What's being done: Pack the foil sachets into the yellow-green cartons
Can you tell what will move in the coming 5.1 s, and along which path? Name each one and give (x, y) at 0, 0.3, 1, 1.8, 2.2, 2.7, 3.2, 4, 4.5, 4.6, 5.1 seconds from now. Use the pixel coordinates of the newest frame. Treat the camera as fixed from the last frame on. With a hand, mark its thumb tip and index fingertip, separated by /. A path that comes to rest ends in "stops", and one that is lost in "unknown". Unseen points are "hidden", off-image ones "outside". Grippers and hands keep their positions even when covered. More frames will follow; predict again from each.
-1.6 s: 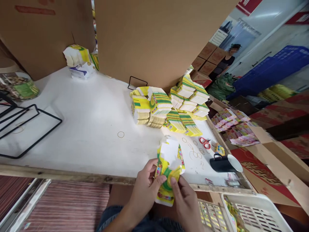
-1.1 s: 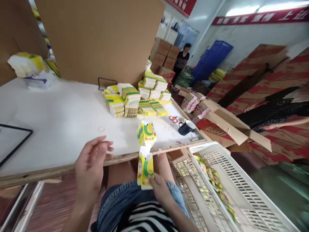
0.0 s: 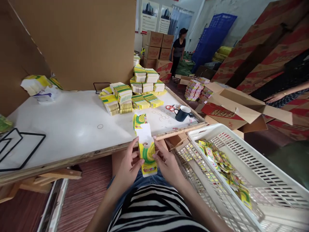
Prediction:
yellow-green carton: (148, 152) (151, 166) (166, 146) (164, 143) (168, 141) (172, 140) hidden hidden hidden hidden hidden
yellow-green carton: (141, 120) (141, 120) (141, 120) (141, 120) (141, 120) (141, 120) (141, 120) (141, 120) (150, 121) (153, 123) (154, 130)
left hand: (146, 158)/(138, 139) (148, 165)/(148, 151) (162, 144)/(155, 133) (164, 138)/(159, 129) (164, 137)/(162, 129) (171, 132)/(172, 130) (147, 129)/(146, 122) (143, 126)/(145, 128) (150, 133)/(156, 129) (149, 129)/(152, 123) (156, 124)/(156, 125)
right hand: (153, 155)/(151, 140) (156, 156)/(150, 149) (172, 131)/(164, 132) (163, 137)/(163, 130) (169, 129)/(166, 129) (174, 130)/(173, 129) (204, 131)/(203, 132) (156, 122)/(151, 128) (159, 120)/(157, 127) (161, 120)/(159, 127) (163, 126)/(159, 134)

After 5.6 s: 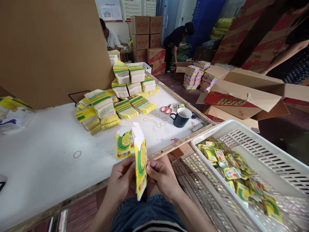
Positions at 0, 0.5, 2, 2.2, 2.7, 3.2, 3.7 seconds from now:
yellow-green carton: (140, 161) (138, 158) (146, 149) (141, 158) (132, 169) (130, 174) (130, 173)
left hand: (137, 163)/(140, 156) (131, 159)/(137, 157) (123, 163)/(127, 148) (126, 153)/(130, 140) (123, 158)/(142, 155) (124, 158)/(138, 159) (129, 162)/(135, 165)
right hand: (145, 166)/(144, 174) (145, 164)/(142, 171) (151, 156)/(149, 157) (148, 164)/(147, 168) (151, 158)/(153, 146) (140, 160)/(134, 152) (139, 165)/(131, 159)

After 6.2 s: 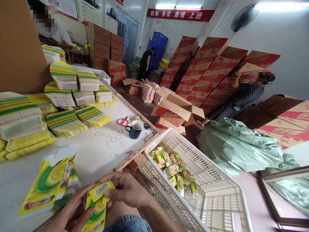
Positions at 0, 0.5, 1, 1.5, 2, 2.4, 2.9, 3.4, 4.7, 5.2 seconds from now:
yellow-green carton: (98, 206) (98, 208) (92, 209) (104, 203) (103, 201) (166, 145) hidden hidden hidden hidden
yellow-green carton: (51, 180) (51, 180) (51, 180) (51, 180) (51, 180) (54, 176) (79, 184) (75, 203) (83, 196) (87, 211)
right hand: (105, 196)/(98, 182) (102, 197)/(100, 181) (92, 199)/(95, 177) (105, 179)/(105, 171) (113, 175)/(112, 174) (130, 163)/(130, 162) (95, 183)/(97, 183) (84, 195)/(84, 202) (90, 190)/(91, 172) (96, 182)/(92, 172)

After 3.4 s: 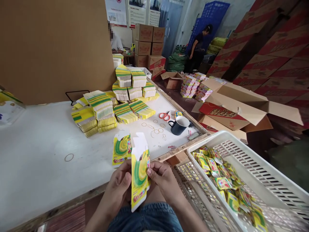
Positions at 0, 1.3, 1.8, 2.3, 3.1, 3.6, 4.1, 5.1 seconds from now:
yellow-green carton: (140, 172) (143, 169) (147, 182) (146, 177) (218, 158) hidden hidden hidden
left hand: (132, 173)/(140, 160) (139, 172)/(134, 153) (144, 181)/(141, 158) (145, 176)/(144, 157) (124, 166)/(124, 148) (117, 167)/(122, 161) (120, 166)/(124, 164) (96, 151)/(99, 147)
right hand: (146, 170)/(145, 174) (149, 168)/(148, 154) (154, 162)/(149, 154) (149, 168)/(149, 159) (215, 152)/(216, 147) (150, 161)/(146, 164) (134, 159)/(128, 166) (122, 159)/(126, 170)

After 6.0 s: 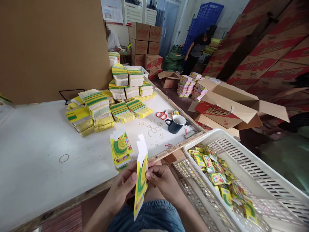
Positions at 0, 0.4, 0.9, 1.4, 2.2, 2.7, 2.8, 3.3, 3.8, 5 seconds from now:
yellow-green carton: (141, 179) (139, 182) (143, 171) (150, 180) (153, 175) (154, 174) (153, 173) (155, 175) hidden hidden
yellow-green carton: (121, 146) (121, 146) (121, 146) (121, 146) (121, 146) (121, 146) (121, 146) (121, 146) (121, 146) (137, 191)
left hand: (137, 171)/(147, 161) (136, 164)/(143, 162) (140, 163)/(141, 157) (147, 180)/(145, 161) (152, 173)/(152, 155) (152, 172)/(153, 155) (152, 170)/(152, 154) (156, 164)/(158, 157) (122, 164)/(124, 154) (134, 183)/(144, 177)
right hand: (144, 172)/(143, 182) (150, 169)/(147, 155) (147, 163)/(144, 164) (156, 165)/(152, 164) (157, 166)/(157, 158) (157, 166)/(157, 157) (157, 165)/(157, 157) (161, 160)/(158, 156) (178, 155)/(176, 152) (145, 169)/(139, 165)

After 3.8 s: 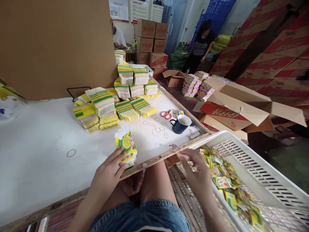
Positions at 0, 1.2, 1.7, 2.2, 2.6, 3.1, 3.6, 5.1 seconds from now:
yellow-green carton: (126, 144) (142, 189) (140, 180) (139, 175) (139, 180) (146, 169) (150, 189) (226, 151)
left hand: (127, 162)/(128, 152) (139, 181)/(149, 176) (140, 171)/(146, 167) (144, 175)/(146, 172) (139, 165)/(145, 169) (146, 167)/(144, 158) (150, 183)/(148, 174) (131, 165)/(130, 147)
right hand: (184, 156)/(182, 153) (150, 168)/(145, 164) (147, 171)/(143, 164) (147, 170)/(142, 167) (148, 170)/(143, 163) (152, 169)/(149, 176) (155, 172)/(154, 176) (206, 156)/(211, 157)

